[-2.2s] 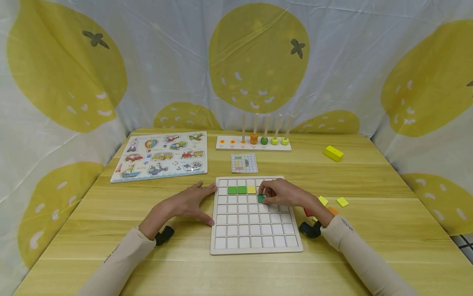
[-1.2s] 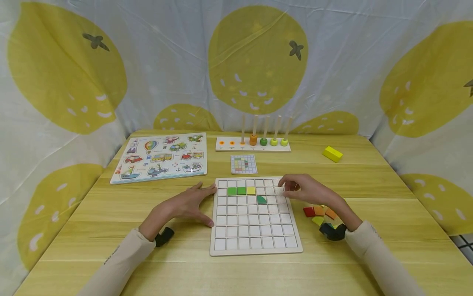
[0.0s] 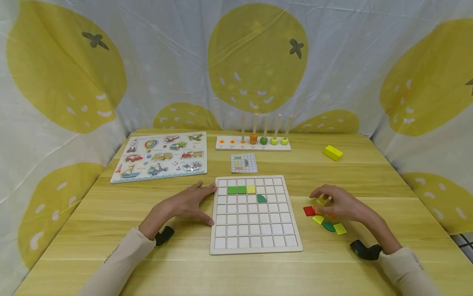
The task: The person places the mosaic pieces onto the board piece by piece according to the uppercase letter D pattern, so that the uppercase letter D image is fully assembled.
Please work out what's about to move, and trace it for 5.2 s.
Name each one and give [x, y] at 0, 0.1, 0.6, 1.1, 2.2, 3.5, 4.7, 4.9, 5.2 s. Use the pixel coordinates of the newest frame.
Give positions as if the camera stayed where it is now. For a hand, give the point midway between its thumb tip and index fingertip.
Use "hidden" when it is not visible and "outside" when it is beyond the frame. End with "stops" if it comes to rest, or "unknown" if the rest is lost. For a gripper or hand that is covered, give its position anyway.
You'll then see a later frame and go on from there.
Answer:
red square tile: [309, 210] [309, 210] [308, 210] [309, 208] [301, 199] [270, 200] [263, 207] stops
right hand: [309, 206] [307, 209] [305, 212] [303, 211] [296, 202] [264, 203] [257, 211] stops

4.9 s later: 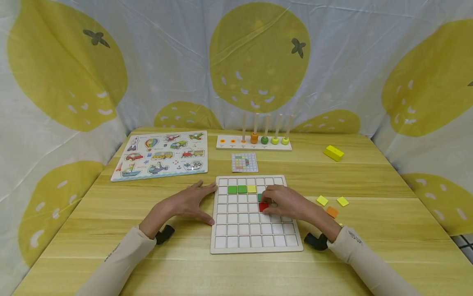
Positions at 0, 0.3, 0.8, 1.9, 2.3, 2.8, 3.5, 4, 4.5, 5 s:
dark green quarter-circle tile: [329, 226] [329, 226] [329, 226] [329, 226] [329, 226] [328, 226] [320, 207] [310, 205] [306, 204] [303, 203]
right hand: [257, 210] [257, 210] [273, 200] [326, 226] [324, 231] [323, 230] [314, 211] [312, 207] [305, 202] [301, 205]

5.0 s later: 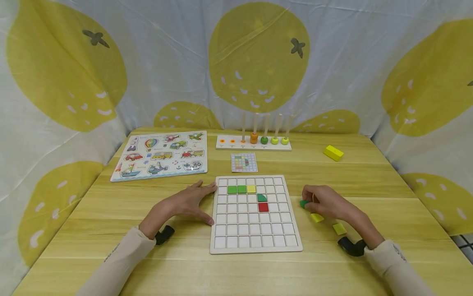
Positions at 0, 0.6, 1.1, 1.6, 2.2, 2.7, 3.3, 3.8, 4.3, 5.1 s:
dark green quarter-circle tile: [303, 203] [296, 201] [294, 202] [289, 205] [279, 204] [273, 208] [266, 215] stops
right hand: [300, 205] [291, 200] [288, 201] [286, 203] [278, 204] [272, 206] [265, 212] stops

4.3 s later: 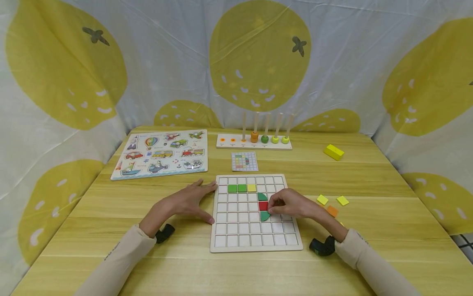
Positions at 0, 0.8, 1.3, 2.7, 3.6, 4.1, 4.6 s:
right hand: [264, 214] [264, 214] [263, 213] [289, 202] [325, 196] [316, 215] [313, 219]

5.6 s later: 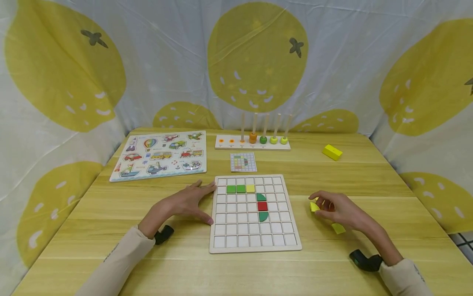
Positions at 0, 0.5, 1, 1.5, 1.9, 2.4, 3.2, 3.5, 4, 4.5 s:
yellow quarter-circle tile: [314, 207] [315, 205] [316, 205] [314, 207] [310, 206] [300, 201] [286, 200] [278, 203] [266, 212] [262, 216]
right hand: [308, 209] [308, 208] [310, 208] [312, 208] [309, 206] [298, 201] [284, 200] [277, 203] [265, 210] [259, 214]

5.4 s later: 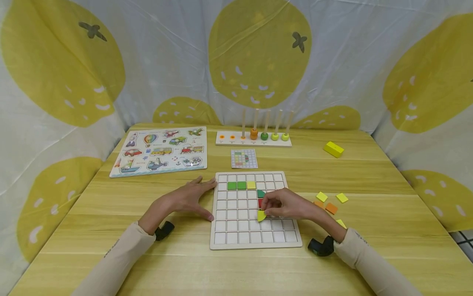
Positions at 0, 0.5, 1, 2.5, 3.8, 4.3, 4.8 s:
yellow quarter-circle tile: [261, 215] [260, 218] [257, 221] [254, 224] stops
right hand: [260, 213] [257, 216] [254, 217] [253, 223] [252, 220] [273, 208] [300, 204]

